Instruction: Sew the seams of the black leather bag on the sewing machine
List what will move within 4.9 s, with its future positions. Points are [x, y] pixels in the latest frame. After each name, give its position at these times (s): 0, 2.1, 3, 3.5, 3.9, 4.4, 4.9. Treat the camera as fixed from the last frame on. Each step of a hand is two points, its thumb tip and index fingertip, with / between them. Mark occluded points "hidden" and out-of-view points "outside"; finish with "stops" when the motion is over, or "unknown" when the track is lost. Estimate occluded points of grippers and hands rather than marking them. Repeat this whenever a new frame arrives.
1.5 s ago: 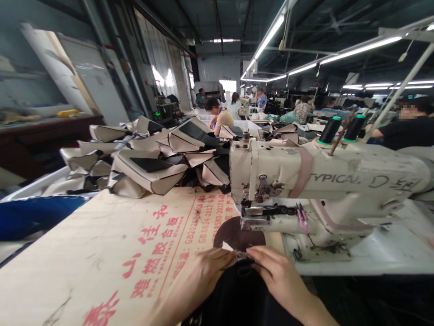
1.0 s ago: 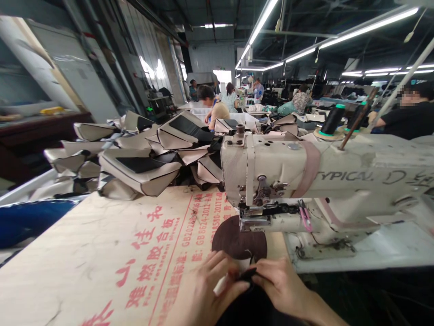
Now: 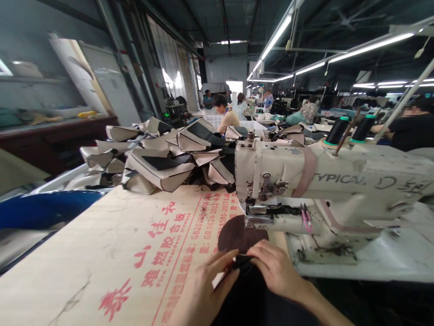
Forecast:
black leather bag with beige lining: [248, 297] [224, 233] [196, 247] [199, 234] [198, 236] [198, 238] [197, 242]
right hand: [255, 260]/[248, 261] [248, 213]/[242, 221] unknown

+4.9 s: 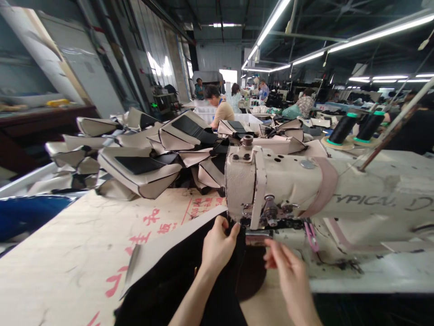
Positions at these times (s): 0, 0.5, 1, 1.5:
black leather bag with beige lining: [180, 276] [184, 275] [183, 279] [184, 268]
right hand: [276, 246]/[269, 244] [390, 265]/[404, 245] [391, 276]/[402, 259] [396, 267]/[409, 247]

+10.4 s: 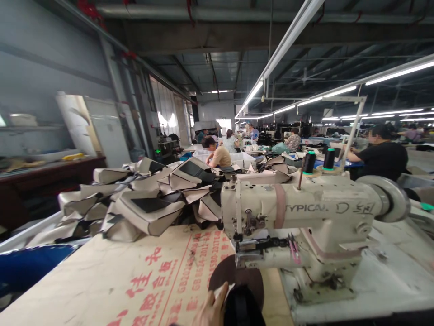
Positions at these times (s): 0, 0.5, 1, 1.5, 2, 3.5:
black leather bag with beige lining: hidden hidden [233, 325] [236, 315] [237, 309] [233, 315]

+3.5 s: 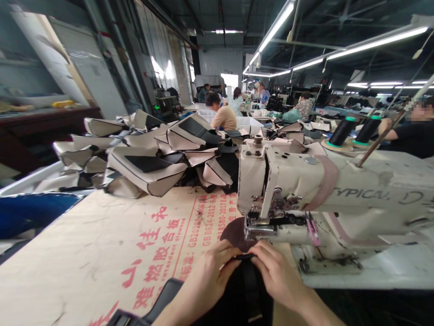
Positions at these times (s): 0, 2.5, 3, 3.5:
black leather bag with beige lining: [243, 297] [215, 245] [194, 263] [195, 256]
right hand: [257, 262]/[247, 263] [249, 229]/[241, 227] [249, 232]/[241, 236] [249, 232]/[242, 232]

